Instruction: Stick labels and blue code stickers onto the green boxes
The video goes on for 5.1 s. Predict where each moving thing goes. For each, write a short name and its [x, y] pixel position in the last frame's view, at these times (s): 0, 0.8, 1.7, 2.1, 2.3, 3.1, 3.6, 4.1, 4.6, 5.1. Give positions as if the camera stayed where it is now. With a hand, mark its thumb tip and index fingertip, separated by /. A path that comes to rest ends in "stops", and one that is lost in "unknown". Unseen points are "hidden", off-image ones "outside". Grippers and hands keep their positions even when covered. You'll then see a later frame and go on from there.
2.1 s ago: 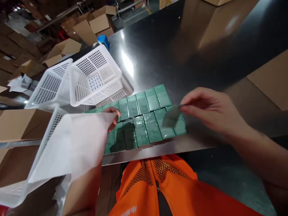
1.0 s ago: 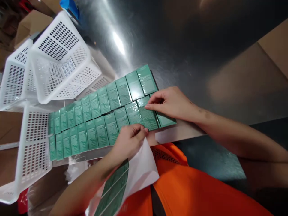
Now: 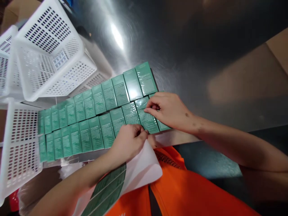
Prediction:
white label backing sheet: [126, 177] [108, 156] [92, 103] [97, 134] [90, 138] [89, 148] [108, 139] [109, 135] [104, 141] [92, 137]
green label: hidden [113, 181] [116, 114] [113, 107] [113, 113] [128, 82] [133, 87] [135, 88] [133, 82] [133, 82]
green label: hidden [95, 173] [94, 120] [88, 113] [85, 116] hidden hidden hidden hidden [93, 117]
green label: hidden [84, 164] [78, 124] [71, 117] [64, 119] hidden hidden hidden hidden hidden
left hand: [148, 130]/[142, 142] [74, 111]/[78, 114] [72, 115]/[28, 83] [58, 116]/[59, 115] [53, 106]/[55, 103] [108, 89]/[117, 96] [134, 95]/[132, 103] [134, 95]/[132, 104] [130, 97]/[125, 109] [63, 72]/[77, 96]
right hand: [145, 110]/[148, 110] [139, 136]/[140, 113] [112, 104]/[107, 89] [116, 97]/[111, 97] [113, 101]/[115, 93] [123, 64]/[129, 65] [130, 75]/[130, 75] [132, 76]/[132, 76] [130, 78]/[132, 67] [100, 97]/[109, 86]

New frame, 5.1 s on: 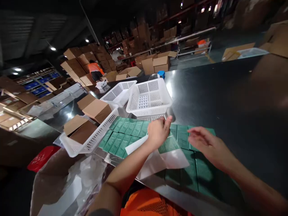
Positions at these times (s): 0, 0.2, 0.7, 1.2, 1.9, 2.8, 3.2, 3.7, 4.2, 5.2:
white label backing sheet: [160, 156] [164, 158] [175, 162] [166, 162] [179, 177] [184, 168] [183, 169] [167, 163] [160, 169] [112, 170]
green label: [170, 144] [171, 139] [196, 141] [223, 143] [206, 141] [204, 143] [202, 141] stops
green label: hidden hidden [170, 133] hidden hidden hidden hidden hidden [163, 144] hidden
left hand: [169, 115]/[164, 127] [168, 112]/[164, 123] [179, 121]/[171, 123] [205, 142]/[201, 147] [210, 147]/[204, 152] [206, 148]/[201, 152] [206, 149]/[199, 154] [163, 121]/[161, 125] [162, 125]/[165, 129] [90, 157]/[93, 154]
right hand: [184, 137]/[185, 132] [177, 141]/[178, 134] [207, 161]/[196, 163] [236, 136]/[232, 133] [212, 131]/[206, 130] [208, 133]/[204, 128] [210, 133]/[208, 125] [199, 139]/[196, 127] [171, 139]/[170, 139] unknown

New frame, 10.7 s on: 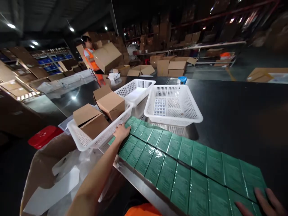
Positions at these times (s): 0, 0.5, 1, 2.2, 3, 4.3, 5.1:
pair of green boxes: [125, 128] [149, 144] [154, 146] [143, 142] stops
pair of green boxes: [133, 133] [156, 149] [163, 153] [163, 153] [154, 146] [151, 145] [149, 144]
pair of green boxes: [137, 138] [163, 153] [174, 160] [174, 160] [174, 160] [174, 160] [165, 151]
pair of green boxes: [144, 142] [173, 159] [187, 168] stops
pair of green boxes: [152, 146] [187, 166] [202, 176] stops
pair of green boxes: [161, 151] [201, 174] [221, 188] stops
pair of green boxes: [172, 157] [219, 185] [244, 201] stops
pair of green boxes: [184, 164] [239, 197] outside stops
block of eight green boxes: [226, 186] [286, 207] outside stops
left hand: [129, 126]/[125, 125] [153, 140]/[145, 138] [146, 147]/[144, 140] [134, 174]/[141, 165] [141, 176]/[152, 173] [141, 176]/[148, 169] [162, 193]/[168, 188]

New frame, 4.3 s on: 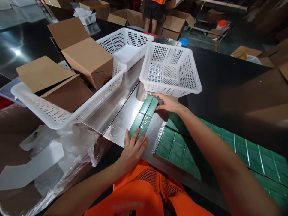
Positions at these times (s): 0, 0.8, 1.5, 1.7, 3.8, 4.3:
pair of green boxes: [148, 116] [147, 115] [147, 115] [147, 115] [161, 120] [161, 120]
pair of green boxes: [171, 128] [164, 121] [155, 116] [154, 117] [181, 127] [181, 127]
pair of green boxes: [181, 134] [181, 134] [181, 134] [181, 134] [184, 135] [164, 122]
left hand: [141, 146]/[148, 139] [163, 157]/[168, 153] [126, 102]/[132, 95] [136, 100]/[142, 99] unknown
right hand: [155, 108]/[152, 95] [173, 116]/[173, 105] [167, 112]/[166, 106] [161, 111]/[160, 105] [171, 155]/[168, 152] [151, 147]/[156, 141]

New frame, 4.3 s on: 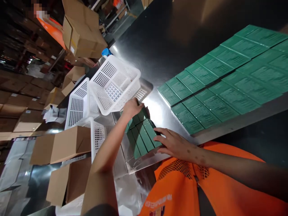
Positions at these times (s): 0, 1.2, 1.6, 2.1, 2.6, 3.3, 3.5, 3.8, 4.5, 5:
pair of green boxes: [176, 104] [173, 109] [151, 117] [150, 116] hidden hidden hidden hidden hidden hidden
pair of green boxes: [187, 98] [187, 98] [187, 98] [187, 98] [188, 99] [155, 113] [158, 112] hidden hidden hidden
pair of green boxes: [199, 91] [199, 91] [199, 91] [199, 91] [199, 91] [199, 91] [199, 91] [203, 91] [163, 107] [177, 110]
left hand: [143, 103]/[138, 102] [161, 91]/[160, 86] [144, 99]/[142, 99] [146, 98]/[142, 99] [174, 83]/[171, 83] [152, 96]/[144, 94] [155, 94]/[146, 91] [174, 77]/[172, 74] [157, 91]/[152, 93] [176, 75]/[171, 72]
right hand: [159, 147]/[155, 139] [185, 132]/[177, 132] [165, 141]/[160, 136] [167, 143]/[160, 130] [219, 119]/[196, 118] [170, 142]/[165, 126] [173, 140]/[167, 124] [233, 117]/[204, 111] [180, 134]/[173, 123] [230, 117]/[212, 107]

